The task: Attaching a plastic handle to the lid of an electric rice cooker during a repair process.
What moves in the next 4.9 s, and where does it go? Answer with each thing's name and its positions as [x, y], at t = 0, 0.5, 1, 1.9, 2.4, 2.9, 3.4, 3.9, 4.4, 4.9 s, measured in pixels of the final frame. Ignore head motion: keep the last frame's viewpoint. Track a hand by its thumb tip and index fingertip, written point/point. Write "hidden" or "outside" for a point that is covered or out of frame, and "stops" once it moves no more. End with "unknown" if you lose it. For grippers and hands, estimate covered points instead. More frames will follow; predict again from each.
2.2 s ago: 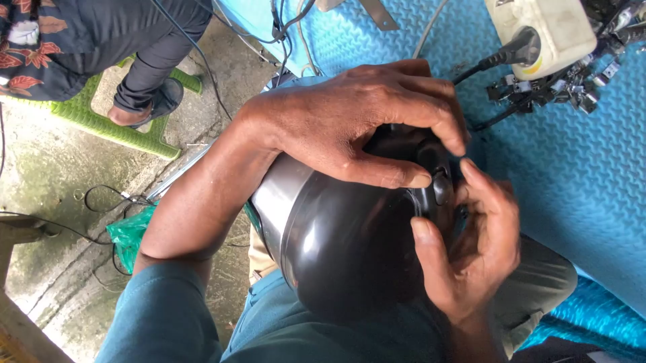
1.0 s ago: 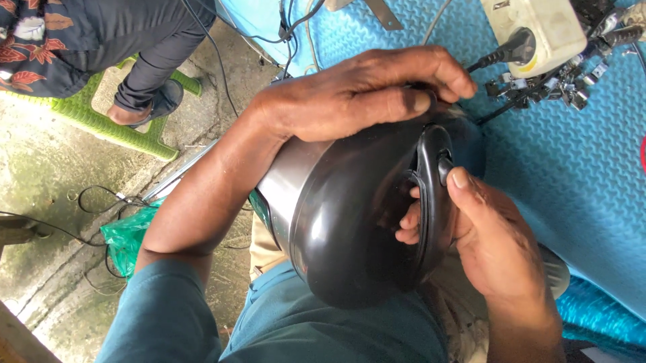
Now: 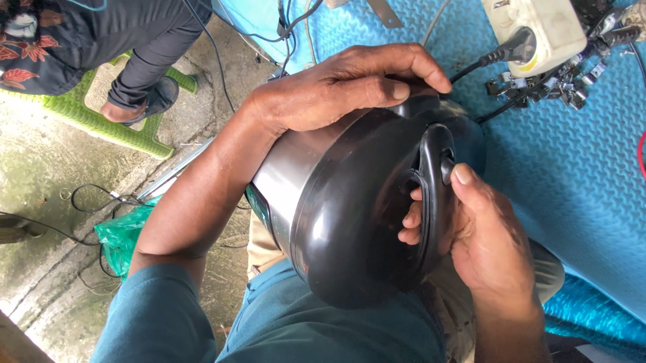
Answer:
black and steel rice cooker: [358, 194] [361, 194] [365, 196] [365, 197] [363, 195] [364, 194] [367, 194] [363, 195] [381, 202] [391, 198]
left hand: [408, 92]/[445, 92] [414, 112]/[460, 102] [425, 125]/[467, 109] [425, 124]/[462, 109] [421, 130]/[463, 111] [423, 122]/[463, 109] [435, 132]/[463, 125] [442, 159]/[452, 155] [432, 169]/[463, 170] [463, 170]/[457, 120]
right hand: [461, 171]/[418, 189] [463, 166]/[417, 192] [471, 180]/[421, 195] [472, 184]/[423, 196] [463, 224]/[436, 212] [458, 217]/[433, 212] [461, 226]/[436, 213] [452, 226]/[443, 207] [455, 231]/[441, 217] [458, 228]/[445, 216]

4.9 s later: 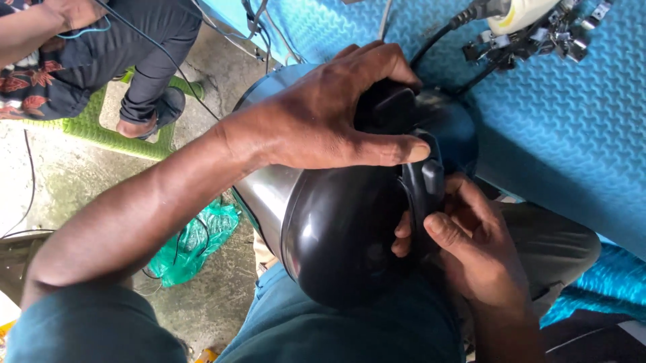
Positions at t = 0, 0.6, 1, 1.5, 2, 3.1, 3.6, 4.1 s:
black and steel rice cooker: [353, 192] [370, 194] [369, 198] [356, 198] [350, 191] stops
left hand: [415, 155]/[414, 98] [428, 171]/[437, 103] [432, 173]/[433, 111] [397, 191]/[437, 113] [395, 192]/[431, 118] [428, 170]/[427, 121] [427, 173]/[416, 122] [426, 173]/[410, 122]
right hand: [430, 216]/[422, 203] [449, 203]/[428, 208] [474, 205]/[492, 172] [420, 193]/[442, 158] [430, 187]/[442, 156] [461, 201]/[472, 171] [442, 221]/[417, 209] [428, 219]/[414, 217]

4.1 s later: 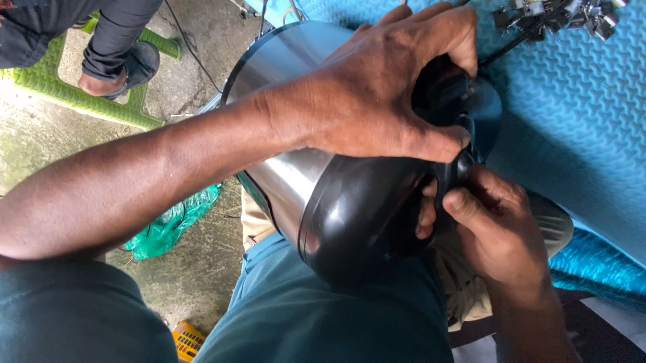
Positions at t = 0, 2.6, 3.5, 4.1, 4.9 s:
black and steel rice cooker: [363, 163] [340, 134] [330, 101] [336, 102] [302, 100]
left hand: [459, 143]/[452, 84] [363, 12]/outside [320, 174]/[300, 97] [289, 77]/[287, 39] [216, 69]/outside
right hand: [448, 195]/[428, 193] [380, 176]/[369, 170] [330, 176]/[316, 153] [335, 180]/[344, 110] [448, 95]/[413, 52]

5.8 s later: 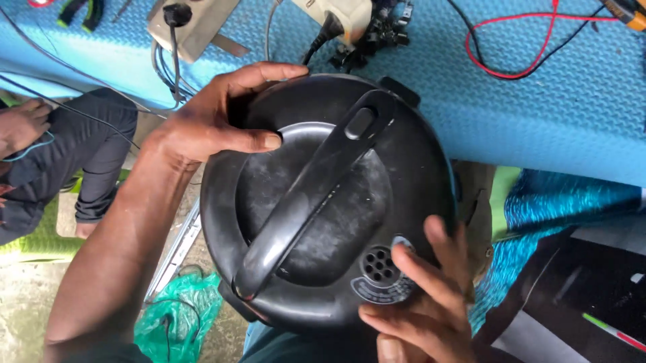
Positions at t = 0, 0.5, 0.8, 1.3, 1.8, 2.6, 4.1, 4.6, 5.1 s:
black and steel rice cooker: [328, 204] [320, 207] [333, 194] [398, 208] [478, 210] [505, 211] [520, 214] [520, 214] [507, 212]
left hand: [276, 144]/[303, 75] [275, 148]/[318, 88] [310, 132]/[352, 78] [409, 145]/[455, 99] [516, 154]/[563, 128] [522, 230]/[549, 200] [489, 228]/[540, 181] [510, 238]/[558, 188] [521, 224]/[561, 188]
right hand: [392, 343]/[363, 325] [413, 166]/[391, 113] [414, 147]/[385, 105] [523, 204]/[513, 147] [615, 239]/[590, 200] [619, 230]/[621, 181] [615, 236]/[586, 215] [616, 242]/[582, 212] [596, 241]/[580, 202]

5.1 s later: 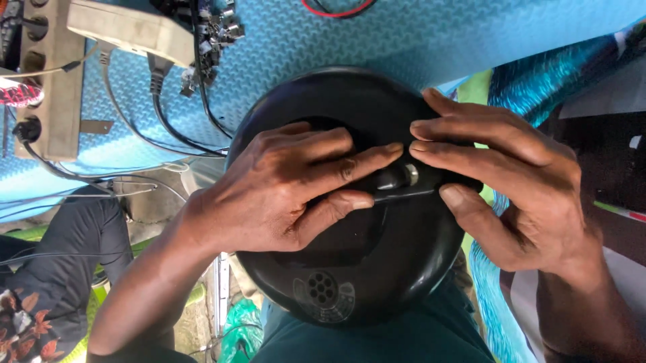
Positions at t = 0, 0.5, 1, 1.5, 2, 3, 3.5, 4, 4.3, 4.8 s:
black and steel rice cooker: [346, 197] [336, 192] [337, 192] [346, 191] [340, 189] [347, 192] [341, 188] [335, 182] [340, 187] [335, 193]
left hand: [366, 203]/[392, 143] [349, 202]/[375, 156] [365, 195]/[361, 208] [371, 194]/[358, 210] [400, 226]/[384, 144] [386, 218]/[397, 140] [379, 222]/[387, 144] [376, 214]/[387, 160] [380, 222]/[372, 169] [356, 207]/[338, 205]
right hand: [451, 187]/[422, 148] [427, 191]/[413, 146] [433, 191]/[419, 153] [446, 187]/[425, 147] [443, 192]/[424, 156] [455, 192]/[441, 160] [444, 195]/[424, 167] [434, 192]/[425, 167] [423, 196]/[423, 153] [411, 186]/[376, 129]

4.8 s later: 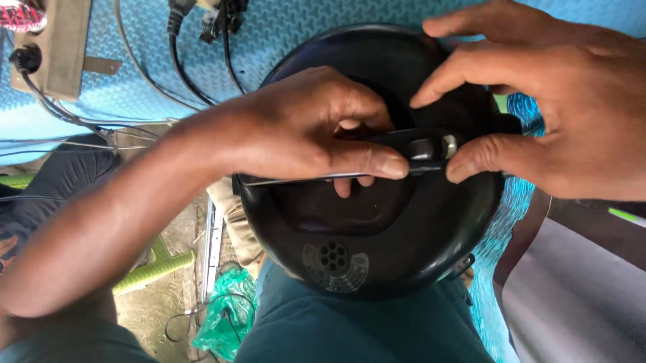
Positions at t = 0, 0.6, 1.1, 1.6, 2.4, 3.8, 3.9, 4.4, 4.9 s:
black and steel rice cooker: [371, 161] [376, 162] [371, 162] [374, 158] [345, 170] [335, 163] [327, 165] [338, 161] [359, 160]
left hand: [399, 176]/[375, 173] [402, 177]/[396, 187] [400, 170]/[365, 174] [339, 160]/[333, 164] [294, 185]/[294, 166] [300, 204]/[282, 134] [276, 190]/[287, 139] [300, 182]/[310, 141] [302, 189]/[318, 152]
right hand: [453, 163]/[423, 97] [450, 170]/[405, 123] [461, 160]/[421, 110] [480, 161]/[432, 103] [365, 156]/[369, 140] [342, 177]/[327, 131] [344, 181]/[327, 133] [336, 167]/[326, 136] [357, 192]/[380, 166]

